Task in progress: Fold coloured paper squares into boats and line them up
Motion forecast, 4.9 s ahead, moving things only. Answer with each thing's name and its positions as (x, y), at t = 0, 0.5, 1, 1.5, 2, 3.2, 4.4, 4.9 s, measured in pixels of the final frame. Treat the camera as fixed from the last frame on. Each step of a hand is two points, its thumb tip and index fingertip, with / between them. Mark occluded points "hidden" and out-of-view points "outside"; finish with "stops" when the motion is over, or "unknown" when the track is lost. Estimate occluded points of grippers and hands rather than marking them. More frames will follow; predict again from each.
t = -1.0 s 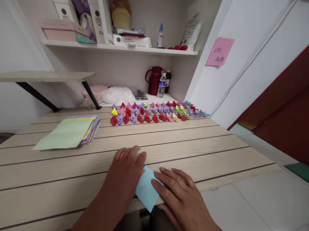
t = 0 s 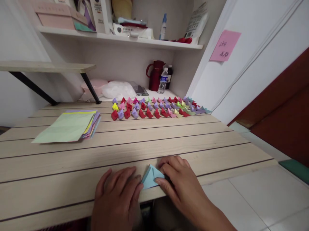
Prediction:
light blue origami paper: (152, 177) (156, 172) (151, 172) (163, 198) (141, 119) (147, 126) (144, 125) (144, 127)
left hand: (137, 187)/(141, 178) (151, 199)/(160, 184) (152, 198)/(160, 181) (141, 197)/(133, 166) (136, 117)/(143, 123) (145, 125)/(143, 129) (141, 123)/(138, 132) (142, 124)/(139, 133)
right hand: (158, 178)/(159, 178) (157, 177)/(159, 176) (165, 202)/(157, 178) (175, 186)/(174, 189) (142, 120)/(147, 123) (145, 121)/(151, 126) (148, 125)/(143, 115) (148, 121)/(143, 118)

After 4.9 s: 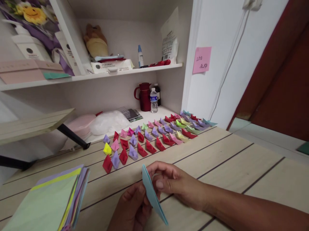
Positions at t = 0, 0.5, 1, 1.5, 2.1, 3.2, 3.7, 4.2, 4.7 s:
light blue origami paper: (152, 193) (158, 192) (158, 194) (158, 188) (171, 222) outside outside outside outside
left hand: (147, 186)/(146, 201) (150, 186)/(148, 205) (153, 189)/(149, 203) (151, 184)/(150, 197) (160, 215)/(160, 227) outside outside outside outside
right hand: (157, 187)/(146, 176) (158, 182)/(144, 177) (159, 181)/(146, 183) (151, 194)/(144, 176) (167, 225)/(165, 215) outside outside outside outside

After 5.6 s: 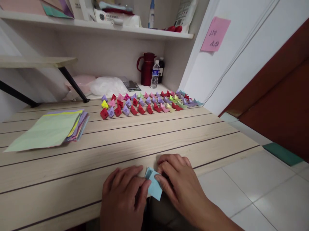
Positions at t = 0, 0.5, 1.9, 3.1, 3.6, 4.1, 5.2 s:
light blue origami paper: (154, 184) (151, 180) (168, 196) (148, 178) (145, 187) (144, 186) (149, 182)
left hand: (144, 185)/(146, 185) (141, 182)/(142, 169) unknown
right hand: (158, 175)/(158, 176) (154, 171)/(154, 164) (167, 213)/(163, 207) (162, 194)/(151, 180) (160, 191)/(153, 184) (161, 191)/(151, 186) (159, 184)/(159, 189)

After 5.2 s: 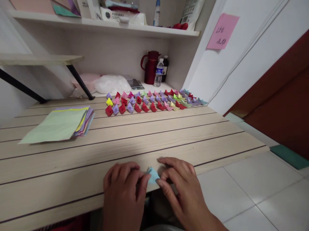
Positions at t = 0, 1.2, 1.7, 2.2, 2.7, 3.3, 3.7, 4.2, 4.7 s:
light blue origami paper: (153, 176) (153, 171) (154, 176) (156, 183) (141, 117) (138, 119) (140, 119) (141, 121) (145, 124)
left hand: (144, 177)/(143, 178) (153, 193)/(154, 171) (140, 193)/(149, 174) (138, 188)/(138, 177) (142, 120)/(139, 123) (134, 117)/(132, 127) (136, 118)/(133, 127) (139, 119)/(135, 129) (142, 121)/(138, 129)
right hand: (163, 179)/(162, 182) (162, 181)/(150, 168) (161, 193)/(148, 177) (156, 182)/(158, 185) (140, 119)/(143, 122) (139, 125)/(144, 126) (148, 112)/(140, 109) (143, 117)/(136, 115) (141, 122)/(138, 121)

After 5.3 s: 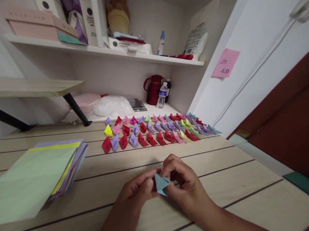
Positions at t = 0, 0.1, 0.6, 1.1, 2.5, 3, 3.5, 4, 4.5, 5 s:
light blue origami paper: (162, 184) (162, 183) (160, 183) (158, 187) (150, 181) (151, 181) (152, 175) (157, 183) stops
left hand: (154, 178)/(159, 172) (154, 178)/(159, 170) (159, 186)/(156, 171) (156, 180)/(153, 180) (148, 175)/(144, 174) (149, 175)/(144, 161) (152, 178)/(147, 189) (154, 184)/(153, 192) (152, 184)/(155, 194) (153, 181)/(151, 193)
right hand: (163, 181)/(164, 182) (162, 179)/(161, 185) (159, 179)/(160, 179) (157, 182)/(154, 174) (154, 187)/(158, 192) (156, 183)/(158, 201) (154, 180)/(158, 191) (158, 185)/(162, 188) (151, 188)/(157, 184) (155, 182)/(159, 185)

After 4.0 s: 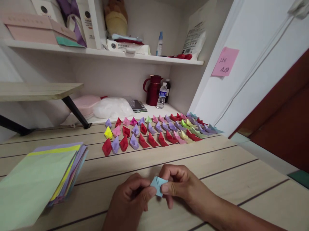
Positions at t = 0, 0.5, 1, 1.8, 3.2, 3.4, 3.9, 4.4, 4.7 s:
light blue origami paper: (159, 186) (157, 186) (158, 186) (162, 167) (155, 182) (157, 181) (158, 179) (161, 189) (161, 196)
left hand: (156, 187)/(155, 195) (154, 187)/(157, 198) (155, 184)/(153, 197) (150, 178)/(152, 177) (148, 175)/(145, 193) (151, 175)/(147, 194) (154, 178)/(146, 201) (154, 178)/(149, 190) (149, 178)/(146, 189)
right hand: (160, 189)/(164, 192) (152, 191)/(159, 187) (157, 186)/(160, 188) (163, 168)/(164, 169) (157, 185)/(152, 176) (156, 199)/(151, 168) (164, 192)/(153, 163) (164, 182)/(153, 165) (161, 175)/(154, 166)

